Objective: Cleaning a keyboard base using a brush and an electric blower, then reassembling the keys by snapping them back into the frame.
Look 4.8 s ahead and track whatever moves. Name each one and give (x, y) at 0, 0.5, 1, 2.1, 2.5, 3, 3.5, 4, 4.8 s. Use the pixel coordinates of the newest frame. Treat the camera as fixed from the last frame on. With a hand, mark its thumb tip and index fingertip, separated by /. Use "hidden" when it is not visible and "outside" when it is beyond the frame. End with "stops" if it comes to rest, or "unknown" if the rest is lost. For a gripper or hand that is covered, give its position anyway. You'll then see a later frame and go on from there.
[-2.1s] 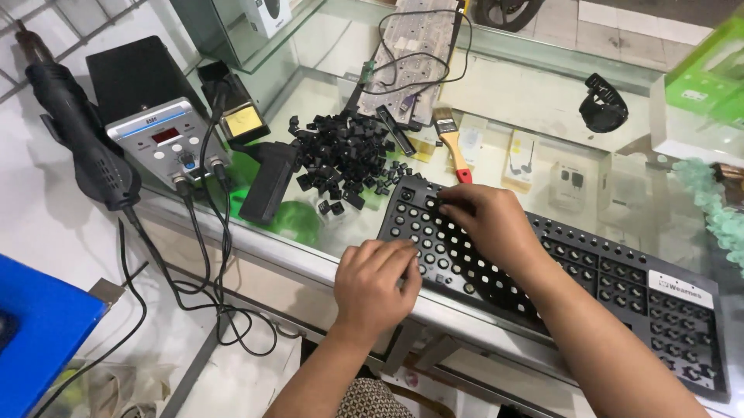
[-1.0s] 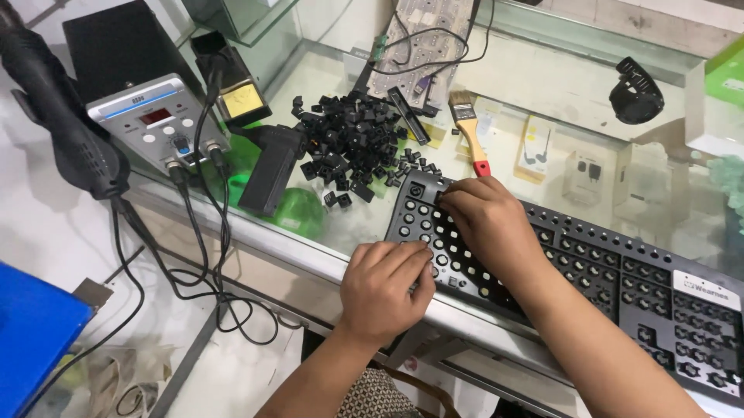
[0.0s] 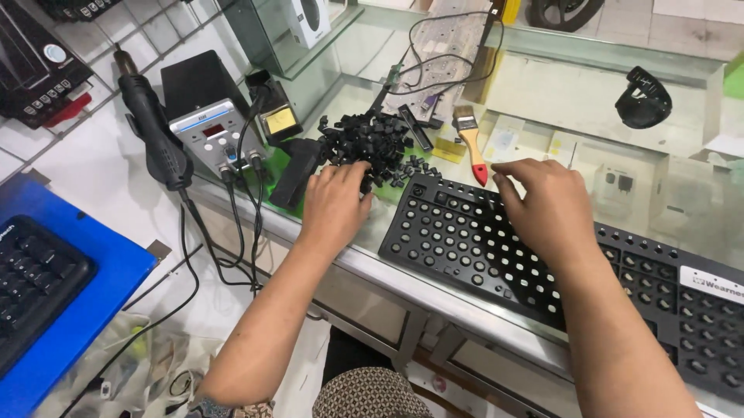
black keycap with white lettering: hidden hidden (440, 201) (732, 361) (697, 356) (695, 353) (692, 351) (694, 354) (693, 358)
left hand: (367, 198)/(368, 168) (362, 192)/(365, 180) (430, 207)/(432, 195) (450, 276)/(453, 250) (451, 273)/(453, 250) (453, 272)/(454, 249) (453, 269)/(455, 249) (454, 267)/(457, 248) (457, 273)/(460, 251)
right hand: (501, 178)/(494, 171) (485, 190)/(479, 183) (452, 210)/(447, 193) (743, 379)/outside (714, 371)/(715, 361) (709, 369)/(714, 356) (714, 368)/(704, 362) (717, 367)/(710, 365) (719, 381)/(699, 352)

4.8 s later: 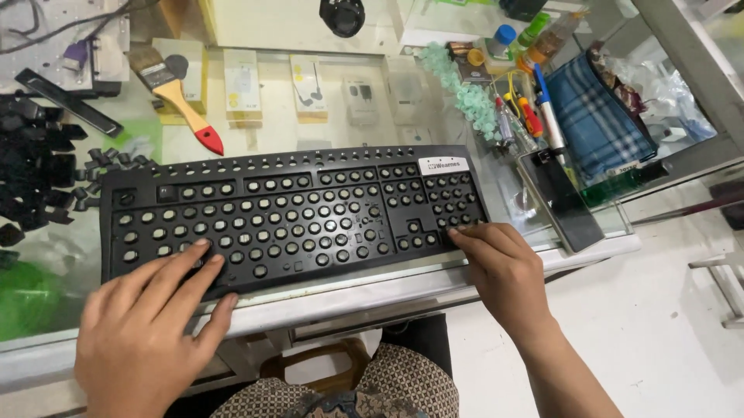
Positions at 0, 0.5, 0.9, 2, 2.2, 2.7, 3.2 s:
black keycap with white lettering: (450, 236) (449, 235) (452, 240) (458, 216) (454, 225) (451, 230) (449, 232)
right hand: (468, 244)/(451, 231) (465, 241)/(449, 230) (463, 247)/(450, 237) (471, 218)/(463, 206) (464, 230)/(456, 214) (464, 235)/(456, 226) (463, 238)/(457, 234)

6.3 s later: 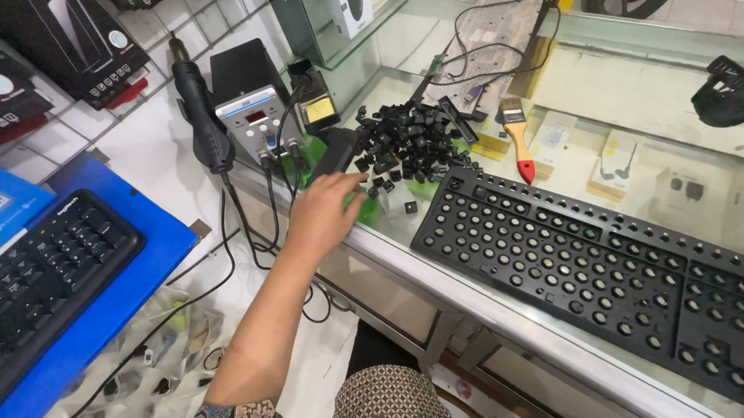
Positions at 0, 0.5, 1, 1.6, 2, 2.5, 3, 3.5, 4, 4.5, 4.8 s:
small black keycap: (373, 192) (379, 192) (386, 194) (610, 381) (682, 320) (699, 270) (699, 268) (701, 258) (699, 263) stops
left hand: (362, 201)/(370, 181) (382, 203)/(382, 180) (384, 202)/(386, 187) (605, 385)/(623, 362) (556, 317)/(572, 267) (563, 316)/(575, 289) stops

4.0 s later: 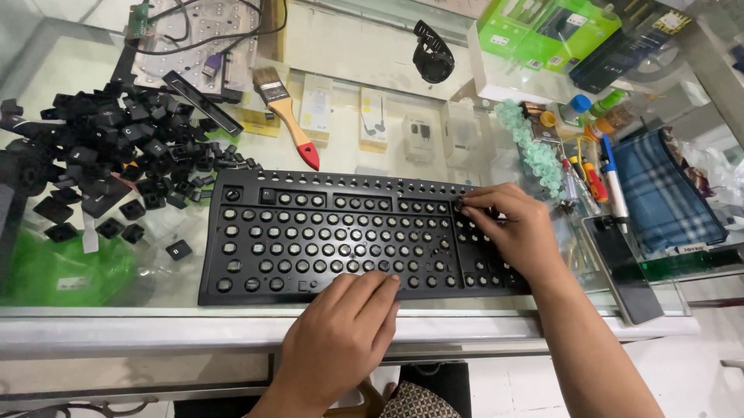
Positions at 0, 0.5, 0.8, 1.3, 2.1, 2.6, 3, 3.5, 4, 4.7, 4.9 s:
small black keycap: (460, 203) (460, 203) (457, 203) (453, 210) (483, 225) stops
small black keycap: hidden hidden hidden hidden hidden (405, 235) (457, 240) (471, 209) (466, 208) stops
left hand: (395, 302)/(397, 280) (397, 301)/(397, 280) (396, 303)/(397, 279) (391, 301)/(396, 281) (162, 152)/(161, 125) (415, 252)/(424, 236) (461, 251)/(462, 231) (348, 235)/(294, 188) (371, 237)/(324, 193) (411, 246)/(375, 203) (423, 244)/(389, 198)
right hand: (465, 214)/(463, 205) (463, 214)/(469, 213) (462, 216)/(465, 214) (466, 214)/(461, 212) (477, 199)/(476, 199) (465, 247)/(464, 215) (465, 259)/(460, 239) (478, 225)/(474, 201) (475, 223)/(470, 200) stops

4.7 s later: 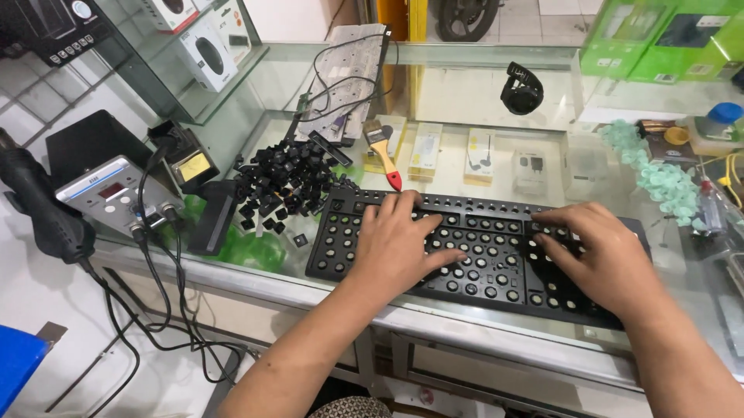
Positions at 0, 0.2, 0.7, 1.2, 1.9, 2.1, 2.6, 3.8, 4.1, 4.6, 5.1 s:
small black keycap: (534, 228) (533, 226) (534, 225) (532, 230) (512, 220) (509, 222) (513, 223) (500, 223) stops
small black keycap: hidden hidden hidden hidden hidden hidden hidden hidden (279, 149) (283, 245) (284, 241)
left hand: (465, 256)/(440, 220) (475, 255)/(453, 216) (511, 263)/(485, 225) (442, 245)/(440, 218) (408, 250)/(408, 230) (409, 251)/(407, 231) (400, 246)/(401, 230) (279, 167)/(289, 161) (293, 150)/(291, 144) (289, 255)/(289, 235) (288, 255)/(281, 227)
right hand: (541, 242)/(537, 220) (540, 241)/(536, 218) (543, 236)/(538, 218) (535, 239)/(529, 223) (499, 224)/(500, 219) (494, 224)/(495, 221) (501, 228)/(497, 225) (532, 222)/(532, 218) stops

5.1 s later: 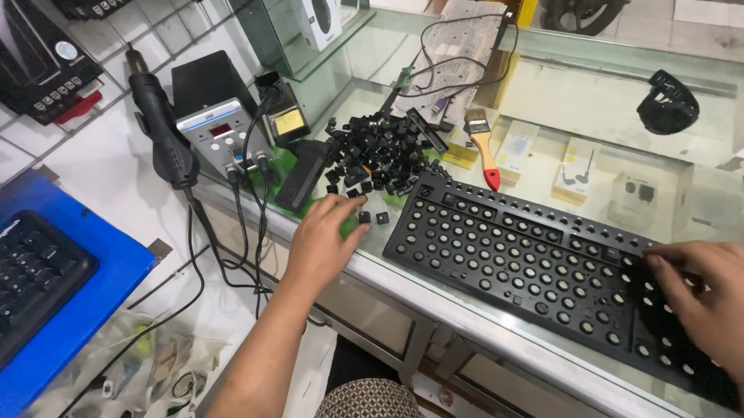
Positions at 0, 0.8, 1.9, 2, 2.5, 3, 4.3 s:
large black keycap: hidden (361, 164) (631, 291) (630, 291) (633, 290) (633, 291) (626, 279)
left hand: (367, 228)/(366, 199) (354, 177)/(358, 149) (616, 293)/(629, 284) (616, 292)/(626, 284) (609, 290)/(614, 289) (609, 289)/(615, 290) (606, 273)/(615, 267)
right hand: (651, 258)/(645, 256) (658, 256)/(651, 251) (675, 273)/(660, 264) (665, 278)/(650, 272) (655, 293)/(648, 282) (640, 302)/(645, 284) (648, 287)/(639, 275)

